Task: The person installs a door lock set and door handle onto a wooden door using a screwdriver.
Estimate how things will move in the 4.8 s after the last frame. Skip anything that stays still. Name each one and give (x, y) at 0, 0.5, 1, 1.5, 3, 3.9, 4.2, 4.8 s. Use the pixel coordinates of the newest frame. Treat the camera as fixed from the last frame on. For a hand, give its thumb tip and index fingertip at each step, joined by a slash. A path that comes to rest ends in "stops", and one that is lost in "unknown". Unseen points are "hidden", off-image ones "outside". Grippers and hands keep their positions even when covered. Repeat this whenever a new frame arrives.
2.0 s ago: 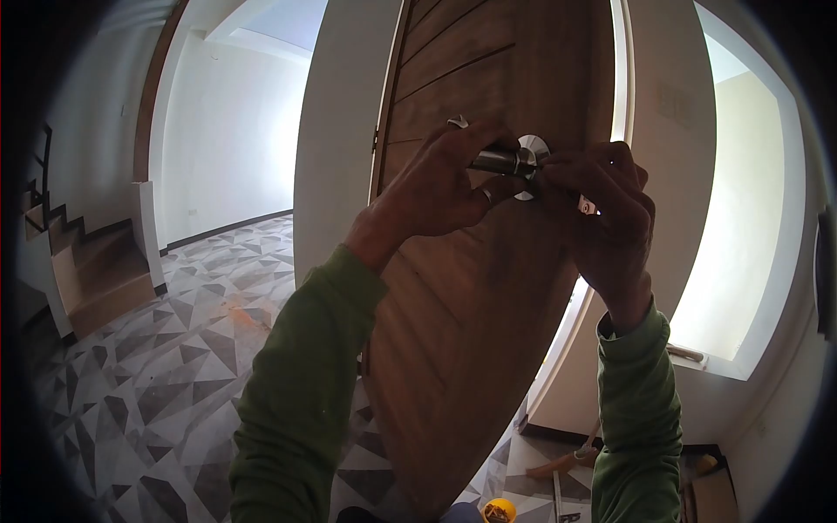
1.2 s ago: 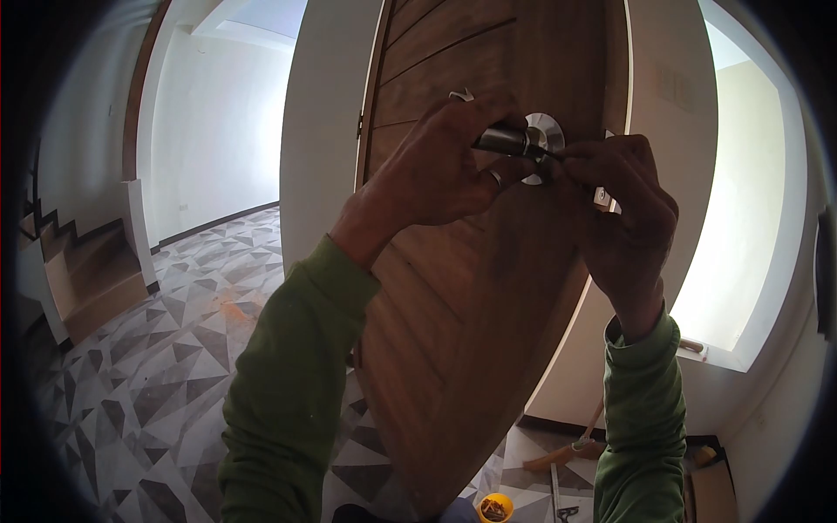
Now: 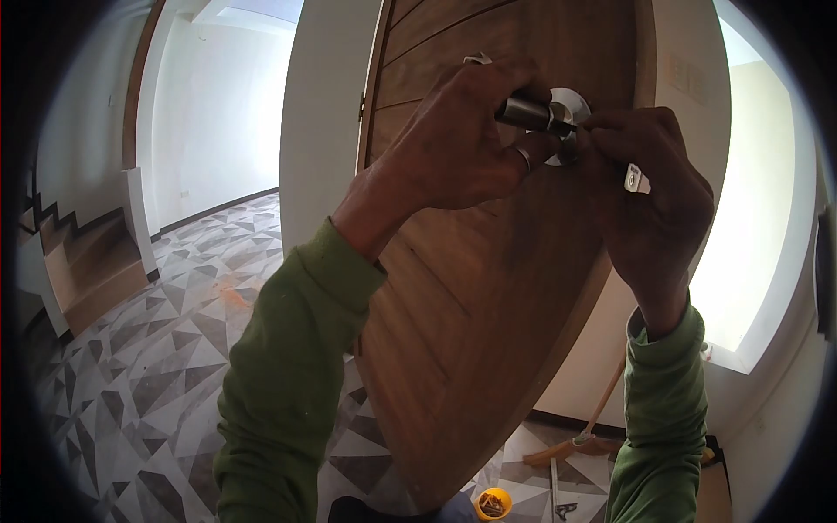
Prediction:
silver lever door handle: (528, 114) (512, 107) (512, 105) (506, 103) (485, 101) (479, 103) (490, 101) (497, 106)
thin dark metal pin tool: (577, 127) (640, 113) (636, 113) (630, 109) (631, 111) (646, 85) (640, 95) (567, 119)
brown wooden door: (490, 238) (502, 231) (514, 220) (515, 231) (516, 224) (518, 226) (518, 229) (507, 222)
left hand: (540, 146)/(543, 116) (508, 123)/(510, 84) (525, 138)/(515, 90) (526, 122)/(519, 99) (523, 146)/(494, 94) (502, 144)/(473, 103) (483, 114)/(473, 103) (471, 91)/(479, 101)
right hand: (588, 145)/(602, 144) (653, 133)/(674, 137) (653, 134)/(671, 136) (649, 127)/(666, 133) (648, 137)/(681, 140) (683, 114)/(683, 106) (665, 117)/(675, 101) (585, 141)/(597, 123)

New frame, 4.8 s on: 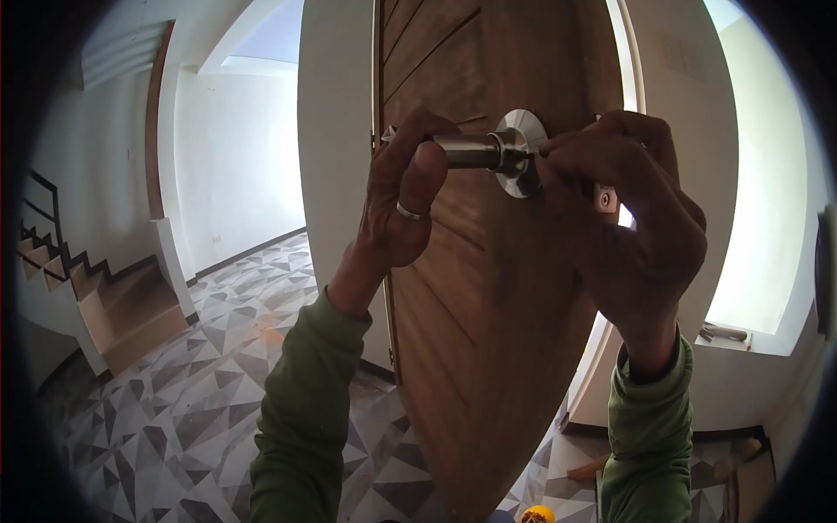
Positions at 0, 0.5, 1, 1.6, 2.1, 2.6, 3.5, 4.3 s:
silver lever door handle: (466, 150) (474, 150) (478, 149) (493, 148) (492, 144) (502, 150) (495, 147) (470, 152)
thin dark metal pin tool: (531, 153) (532, 156) (537, 159) (627, 121) (624, 117) (592, 129) (560, 132) (531, 145)
brown wooden door: (492, 264) (484, 268) (483, 274) (508, 260) (502, 260) (493, 280) (496, 275) (484, 277)
left hand: (432, 146)/(452, 145) (440, 146)/(457, 146) (448, 147)/(458, 150) (474, 145)/(472, 147) (483, 134)/(479, 127) (458, 124)/(468, 140) (490, 157)/(489, 145) (447, 146)/(463, 118)
right hand: (556, 170)/(561, 151) (556, 174)/(557, 163) (558, 183)/(556, 172) (647, 151)/(646, 135) (659, 150)/(657, 129) (614, 135)/(633, 134) (577, 145)/(590, 139) (561, 158)/(568, 151)

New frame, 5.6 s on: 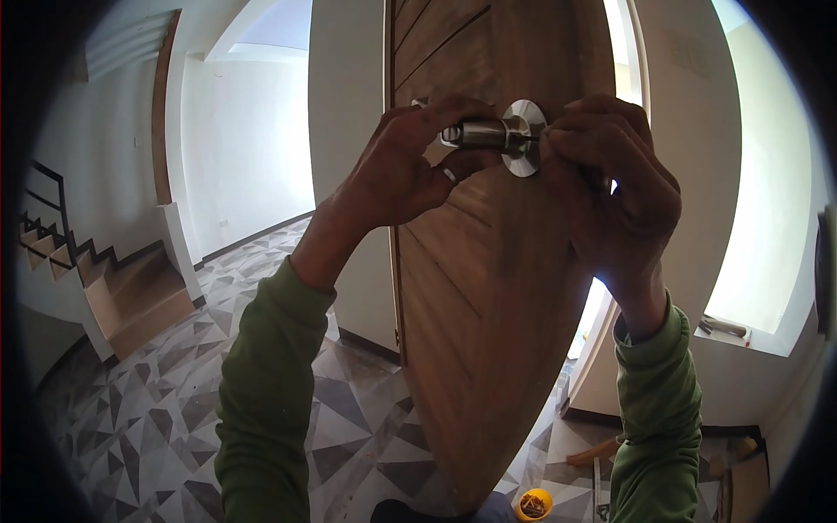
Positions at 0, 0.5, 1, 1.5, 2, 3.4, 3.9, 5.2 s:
thin dark metal pin tool: (534, 137) (532, 140) (530, 138) (530, 137) (530, 135) (550, 114) (550, 113) (566, 112)
brown wooden door: (489, 251) (486, 254) (483, 254) (488, 250) (488, 252) (503, 255) (503, 252) (514, 247)
left hand: (495, 164)/(496, 117) (499, 165)/(506, 120) (501, 165)/(506, 120) (505, 167)/(506, 120) (510, 162)/(509, 121) (451, 110)/(440, 157) (422, 136)/(436, 128) (492, 145)/(484, 117)
right hand: (551, 154)/(562, 143) (545, 153)/(554, 144) (547, 152)/(548, 145) (551, 150)/(552, 141) (551, 154)/(549, 142) (560, 129)/(573, 116) (570, 127)/(580, 115) (582, 126)/(600, 114)

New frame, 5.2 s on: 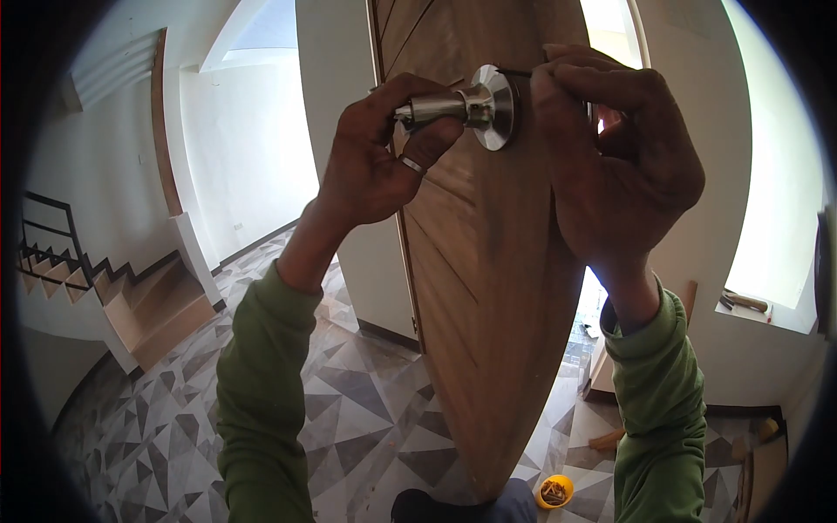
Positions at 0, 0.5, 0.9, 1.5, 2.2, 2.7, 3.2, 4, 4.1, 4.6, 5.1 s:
silver lever door handle: (437, 107) (424, 111) (424, 111) (423, 112) (423, 112) (421, 110) (400, 112) (411, 112) (414, 114) (423, 117) (425, 117)
thin dark metal pin tool: (515, 72) (496, 75) (502, 74) (505, 77) (502, 78) (510, 71) (484, 70) (493, 80) (492, 82) (484, 95) (477, 107)
brown wooden door: (484, 235) (475, 237) (476, 238) (476, 232) (469, 234) (477, 250) (459, 243) (456, 236) (464, 235) stops
left hand: (455, 124)/(448, 95) (460, 139)/(463, 83) (464, 140)/(466, 82) (211, 119)/(313, 61) (77, 315)/(90, 155) (218, 33)/outside (222, 107)/(241, 78) (428, 141)/(423, 83) (436, 141)/(432, 84) (462, 145)/(455, 88) (467, 145)/(459, 90)
right hand: (540, 86)/(555, 67) (523, 87)/(533, 70) (535, 92)/(549, 74) (535, 90)/(546, 80) (536, 87)/(545, 75) (541, 89)/(557, 70) (520, 90)/(533, 72) (521, 105)/(532, 86) (515, 109)/(523, 91) (507, 118)/(509, 105) (509, 113)/(504, 104)

